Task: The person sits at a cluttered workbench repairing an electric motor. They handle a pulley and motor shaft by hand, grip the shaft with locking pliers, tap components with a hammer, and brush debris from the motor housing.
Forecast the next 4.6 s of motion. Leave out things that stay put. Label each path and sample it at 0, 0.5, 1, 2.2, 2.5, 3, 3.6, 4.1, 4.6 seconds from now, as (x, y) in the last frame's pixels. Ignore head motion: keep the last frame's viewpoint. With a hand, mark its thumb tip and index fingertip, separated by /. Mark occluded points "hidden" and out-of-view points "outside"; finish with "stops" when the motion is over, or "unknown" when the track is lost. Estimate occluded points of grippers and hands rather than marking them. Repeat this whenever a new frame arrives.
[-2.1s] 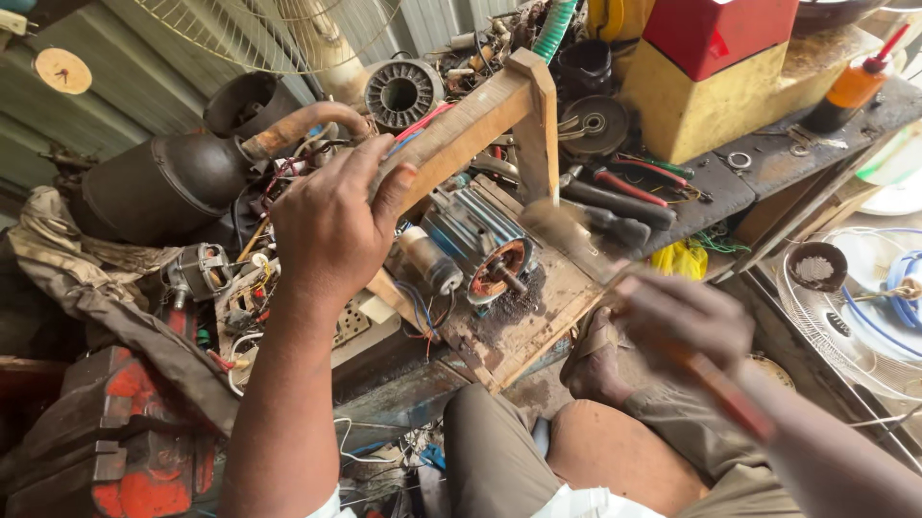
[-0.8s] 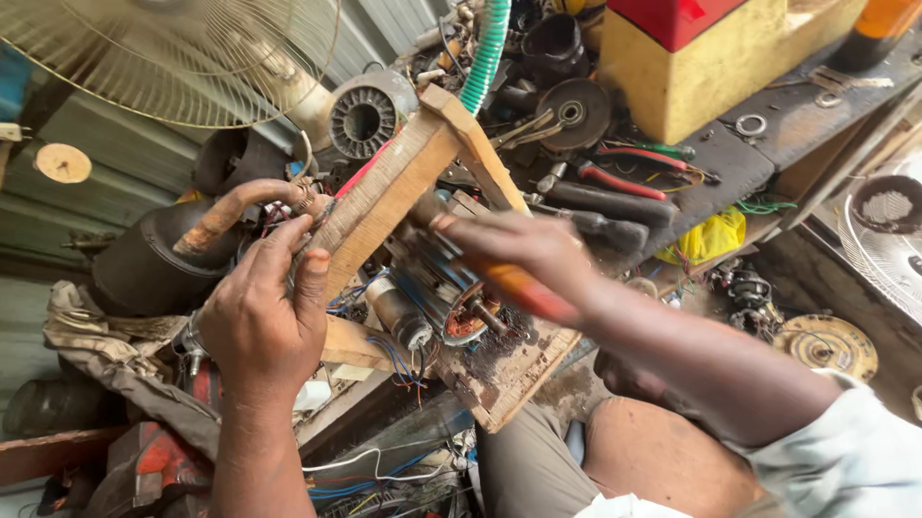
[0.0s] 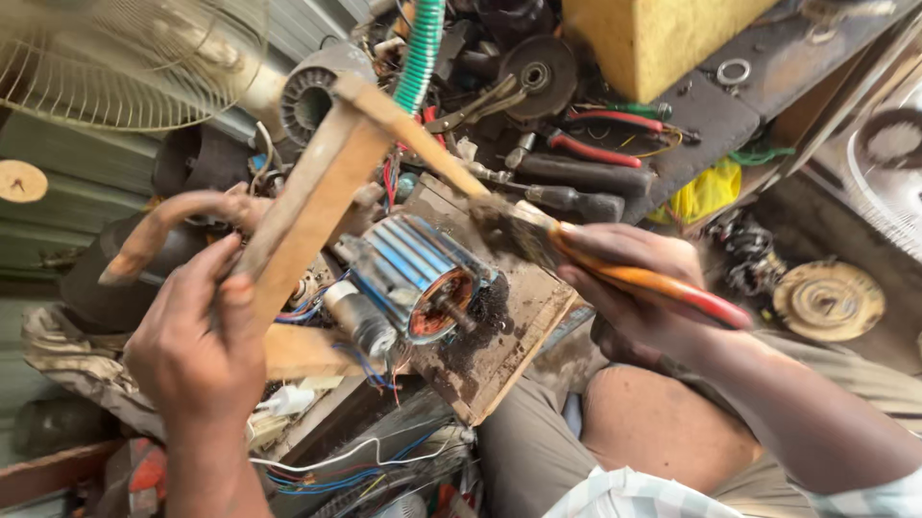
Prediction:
paintbrush with orange-red handle: (591, 262) (520, 256) (530, 241) (535, 259) (472, 225) (496, 226) (480, 244) (497, 251) (550, 249)
left hand: (243, 267)/(231, 249) (226, 269)/(216, 253) (224, 279)/(206, 265) (241, 273)/(213, 268) (241, 274)/(214, 268) (235, 283)/(211, 277) (242, 260)/(224, 258) (251, 248)/(234, 247) (252, 245)/(231, 253)
right hand: (565, 272)/(563, 230) (516, 266)/(494, 225) (517, 263)/(505, 219) (566, 304)/(549, 268) (500, 266)/(490, 225) (515, 247)/(504, 232) (514, 272)/(502, 246) (536, 278)/(530, 245) (614, 283)/(596, 250)

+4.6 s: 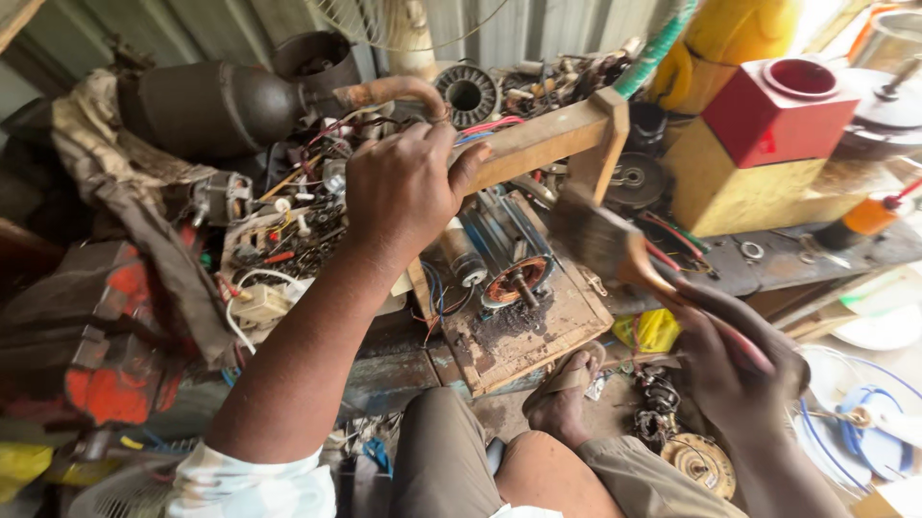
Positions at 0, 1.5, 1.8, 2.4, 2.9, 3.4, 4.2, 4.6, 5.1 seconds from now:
paintbrush with orange-red handle: (645, 273) (601, 251) (757, 349) hidden hidden hidden (571, 121) stops
left hand: (486, 146)/(443, 143) (480, 148)/(445, 141) (480, 149)/(443, 135) (486, 142)/(442, 131) (471, 145)/(441, 138) (477, 138)/(447, 110) (444, 166)/(424, 142) (464, 137)/(437, 132) (474, 132)/(455, 136)
right hand: (682, 312)/(677, 288) (628, 307)/(639, 284) (756, 400)/(774, 379) (628, 207)/(625, 181) (601, 257)/(605, 241) (591, 264)/(590, 251) (577, 302)/(582, 286) (572, 300)/(578, 284) (577, 272)/(579, 260)

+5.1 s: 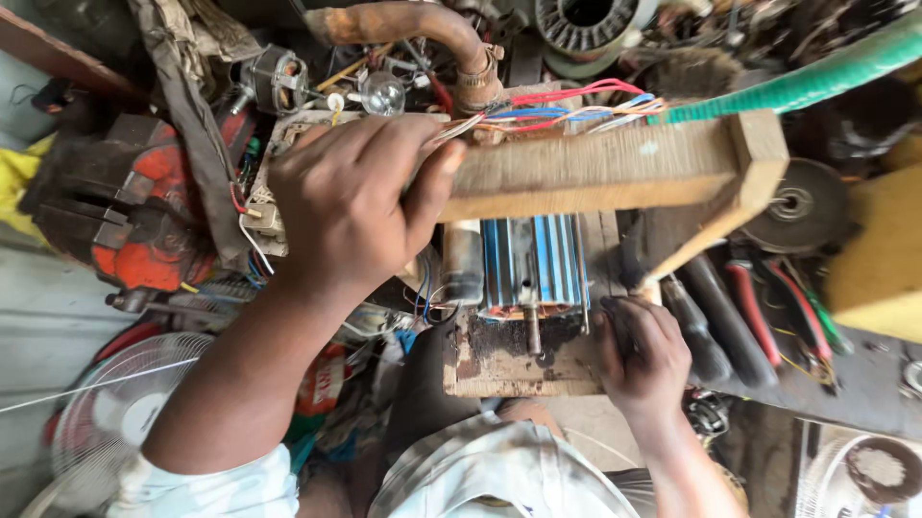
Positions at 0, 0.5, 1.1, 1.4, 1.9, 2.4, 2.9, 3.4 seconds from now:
left hand: (449, 145)/(428, 139) (436, 159)/(400, 166) (410, 208)/(385, 160) (430, 219)/(405, 182) (466, 373)/(456, 351) (490, 370)/(494, 341) (496, 375)/(500, 336) (501, 375)/(495, 326)
right hand: (605, 315)/(613, 303) (580, 327)/(587, 310) (578, 325)/(581, 316) (582, 329)/(583, 313) (520, 359)/(540, 344) (519, 352)/(531, 350) (511, 357)/(531, 339) (509, 357)/(533, 335)

